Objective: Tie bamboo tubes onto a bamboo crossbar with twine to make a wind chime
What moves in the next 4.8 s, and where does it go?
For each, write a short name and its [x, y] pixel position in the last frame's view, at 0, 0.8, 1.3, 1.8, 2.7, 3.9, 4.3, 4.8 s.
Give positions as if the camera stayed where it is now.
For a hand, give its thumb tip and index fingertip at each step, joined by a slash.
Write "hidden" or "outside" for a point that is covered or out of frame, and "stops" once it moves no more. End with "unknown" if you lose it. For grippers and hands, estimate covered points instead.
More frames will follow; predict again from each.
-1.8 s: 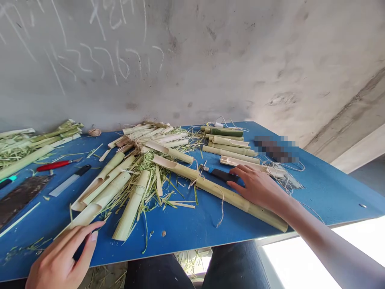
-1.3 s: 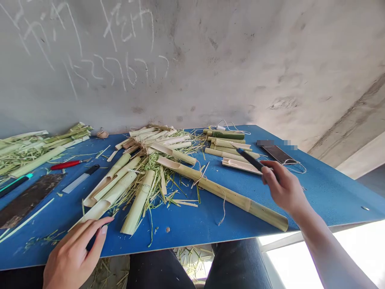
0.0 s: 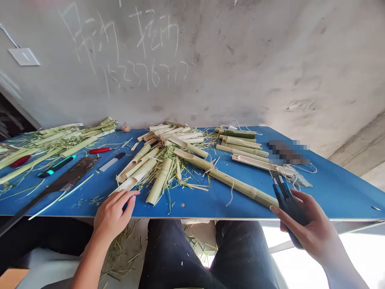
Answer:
blue and black utility knife: [288, 206] [250, 172] [249, 172] [248, 172] [249, 172] [261, 178] stops
left hand: [134, 197]/[139, 194] [135, 198]/[140, 194] [134, 198]/[140, 194] [134, 198]/[140, 194] [134, 198]/[140, 195] [163, 204]/[170, 201] [226, 192]/[229, 178] [229, 196]/[233, 187]
right hand: [273, 205]/[281, 194] [248, 175]/[247, 169] [247, 176]/[248, 171] [247, 176]/[248, 171] [248, 176]/[248, 171] [297, 174]/[294, 172] [289, 206]/[280, 196] [255, 199]/[254, 189]

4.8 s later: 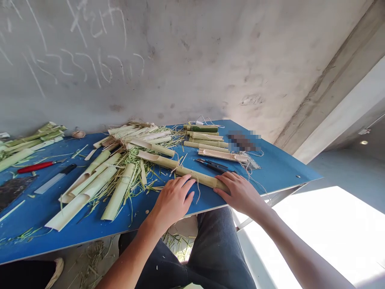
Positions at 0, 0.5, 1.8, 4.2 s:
bamboo crossbar with twine tied on: [205, 180] [207, 105] [215, 166] [214, 186]
notched bamboo tube: [158, 161] [154, 155] [145, 131] [153, 158]
notched bamboo tube: [156, 148] [156, 148] [149, 139] [157, 151]
left hand: [192, 190]/[196, 181] [158, 160]/[156, 145] [149, 148]/[142, 132] [95, 177]/[93, 176]
right hand: [215, 188]/[215, 178] [227, 123]/[225, 111] [230, 176]/[227, 168] [281, 186]/[284, 183]

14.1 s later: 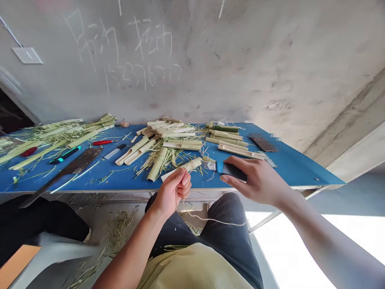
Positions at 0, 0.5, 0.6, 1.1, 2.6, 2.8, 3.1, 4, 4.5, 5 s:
blue and black utility knife: [227, 169] [223, 169] [223, 169] [227, 180] hidden [302, 159] [298, 166] stops
length of twine: [199, 217] [197, 171] [197, 171] [199, 176] [195, 175] [199, 174] [197, 171] [198, 171] [185, 159] [166, 189]
left hand: [187, 169]/[182, 186] [192, 167]/[185, 182] [194, 166]/[189, 178] [198, 170]/[194, 182] [195, 183]/[197, 192] [200, 180]/[202, 189] [199, 175]/[202, 187] [166, 177]/[173, 188] [139, 176]/[142, 185] [112, 189]/[109, 199]

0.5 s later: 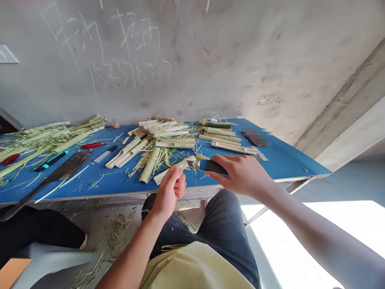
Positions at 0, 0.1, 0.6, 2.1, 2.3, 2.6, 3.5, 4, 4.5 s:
blue and black utility knife: [214, 166] [213, 166] [219, 177] hidden [292, 152] [287, 158] stops
length of twine: [188, 169] [188, 169] [189, 174] [187, 173] [191, 172] [188, 169] [188, 169] [175, 158] [158, 190]
left hand: [182, 165]/[177, 181] [183, 164]/[180, 177] [188, 168]/[185, 180] [187, 182]/[190, 190] [191, 178]/[194, 187] [190, 173]/[194, 185] [156, 177]/[165, 188] [127, 177]/[133, 186] [101, 192]/[98, 203]
right hand: [205, 172]/[213, 167] [205, 170]/[214, 166] [212, 181]/[217, 176] unknown

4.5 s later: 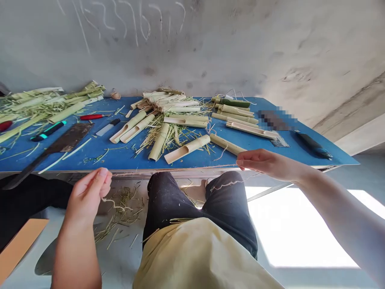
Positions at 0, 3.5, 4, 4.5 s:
length of twine: [174, 169] [192, 221] [166, 200] [199, 169]
right hand: [236, 160]/[246, 169] [157, 243]/[148, 234] [185, 194]/[195, 201] [207, 163]/[210, 175]

